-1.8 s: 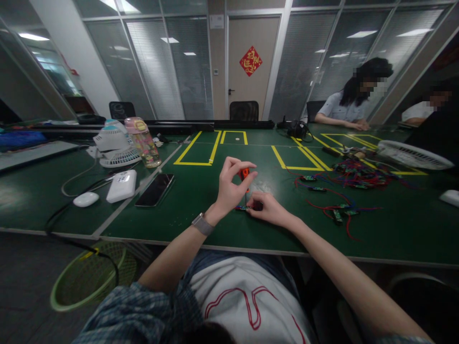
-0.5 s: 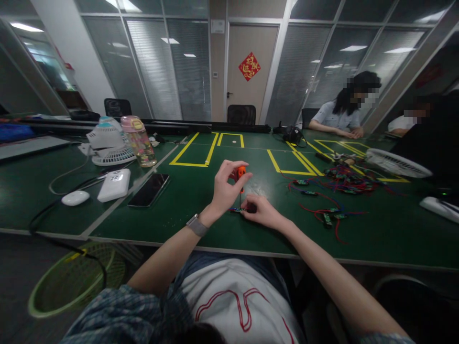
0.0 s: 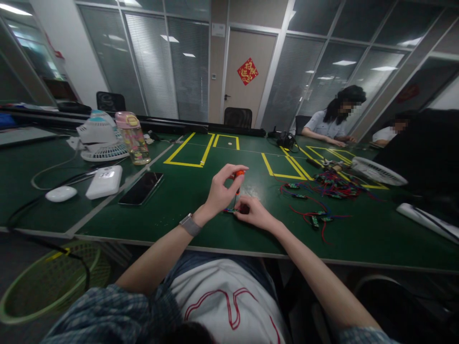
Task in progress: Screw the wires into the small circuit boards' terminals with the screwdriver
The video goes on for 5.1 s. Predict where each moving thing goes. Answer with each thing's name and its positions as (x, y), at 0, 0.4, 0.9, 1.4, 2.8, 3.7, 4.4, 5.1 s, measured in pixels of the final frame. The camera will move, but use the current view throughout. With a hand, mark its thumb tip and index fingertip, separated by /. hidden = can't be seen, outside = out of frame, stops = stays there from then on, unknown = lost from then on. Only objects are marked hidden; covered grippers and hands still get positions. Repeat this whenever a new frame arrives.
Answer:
left hand: (243, 176)/(248, 170) (239, 173)/(247, 165) (243, 176)/(246, 169) (240, 174)/(244, 165) (235, 171)/(243, 166) (241, 176)/(246, 169) (236, 174)/(243, 165) (242, 176)/(246, 167)

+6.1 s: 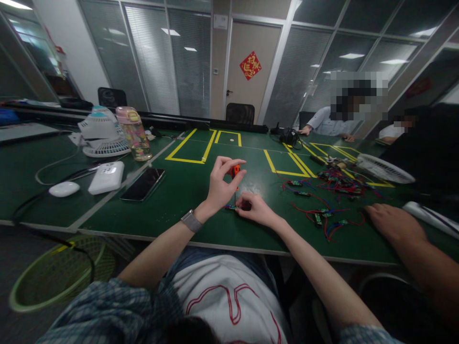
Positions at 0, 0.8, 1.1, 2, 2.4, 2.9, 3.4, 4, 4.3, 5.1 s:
left hand: (243, 171)/(245, 163) (238, 170)/(246, 163) (239, 170)/(245, 162) (250, 178)/(249, 165) (243, 174)/(249, 161) stops

